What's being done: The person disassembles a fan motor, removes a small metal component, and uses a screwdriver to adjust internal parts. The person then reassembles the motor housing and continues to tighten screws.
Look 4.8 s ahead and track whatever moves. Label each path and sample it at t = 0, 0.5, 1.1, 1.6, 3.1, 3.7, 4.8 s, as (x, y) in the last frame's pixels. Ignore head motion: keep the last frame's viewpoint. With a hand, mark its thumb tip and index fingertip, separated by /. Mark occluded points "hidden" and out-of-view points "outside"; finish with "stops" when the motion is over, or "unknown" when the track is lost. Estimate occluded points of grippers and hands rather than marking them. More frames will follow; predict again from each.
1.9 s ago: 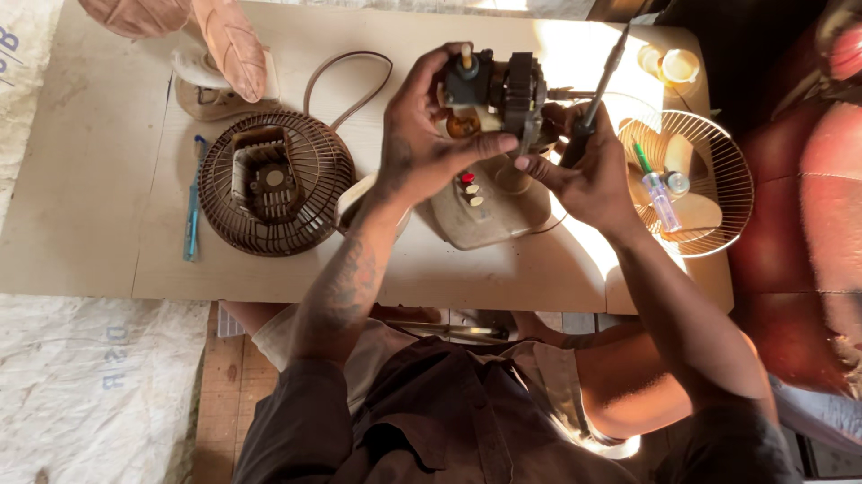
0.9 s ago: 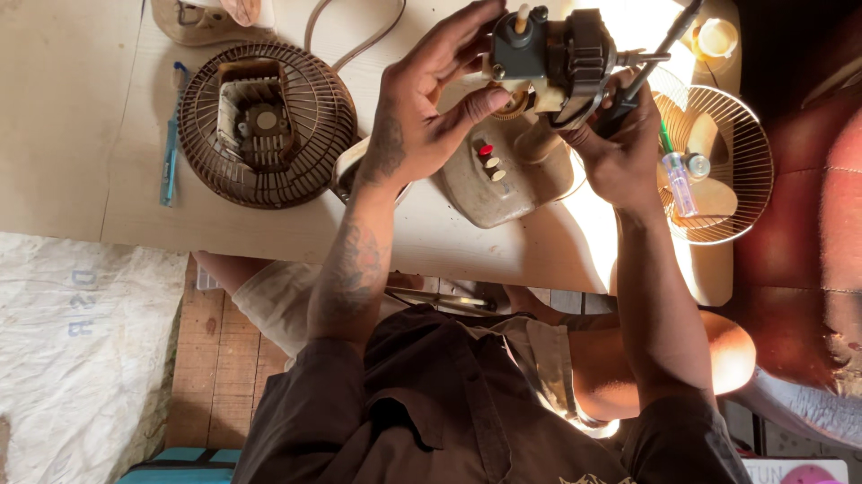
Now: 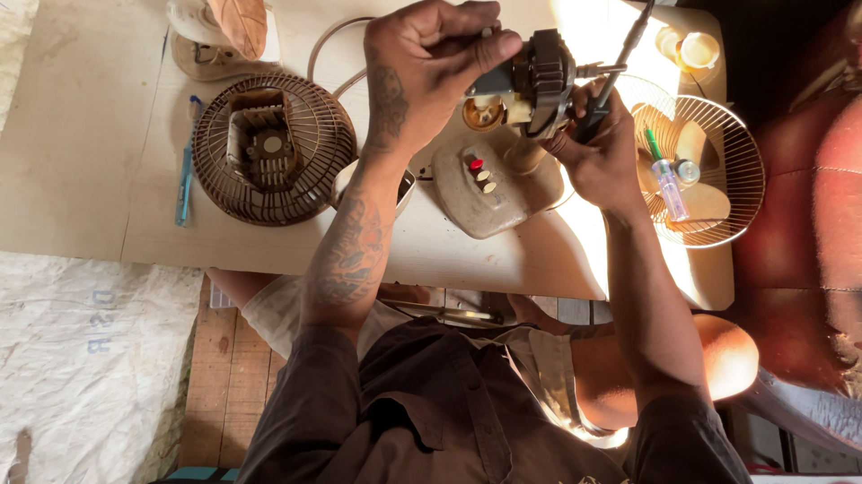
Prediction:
fan motor on beige stand: (525, 86) (518, 88) (527, 95) (530, 104) (536, 114) (513, 99) (519, 92)
black screwdriver: (609, 83) (608, 88) (717, 92) (691, 97) (689, 110) (657, 90) (652, 93)
left hand: (506, 40)/(494, 31) (477, 63)/(471, 8) (522, 149)/(483, 45) (519, 137)/(490, 51) (528, 156)/(499, 62) (506, 148)/(470, 58) (489, 132)/(463, 79)
right hand: (539, 128)/(575, 114) (542, 129)/(578, 112) (643, 85)/(646, 70) (634, 85)/(629, 105) (625, 109)/(619, 111) (604, 83)/(592, 79) (607, 73)/(596, 74)

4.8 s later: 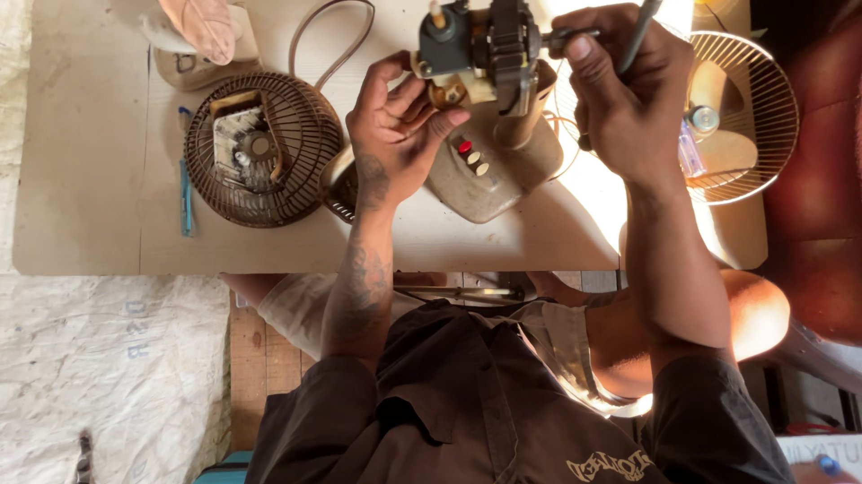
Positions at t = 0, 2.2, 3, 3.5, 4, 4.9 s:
fan motor on beige stand: (485, 65) outside (486, 51) (478, 59) (473, 54) (473, 47)
black screwdriver: (630, 48) (699, 59) (624, 42) (618, 38) (588, 50) (557, 66)
left hand: (461, 112)/(426, 57) outside (474, 96)/(441, 64) (476, 125)/(373, 27) (488, 102)/(442, 5) (485, 105)/outside
right hand: (575, 32)/(566, 34) outside (583, 29)/(569, 50) (583, 31)/(575, 45) (535, 97)/(537, 33) (502, 114)/(504, 78)

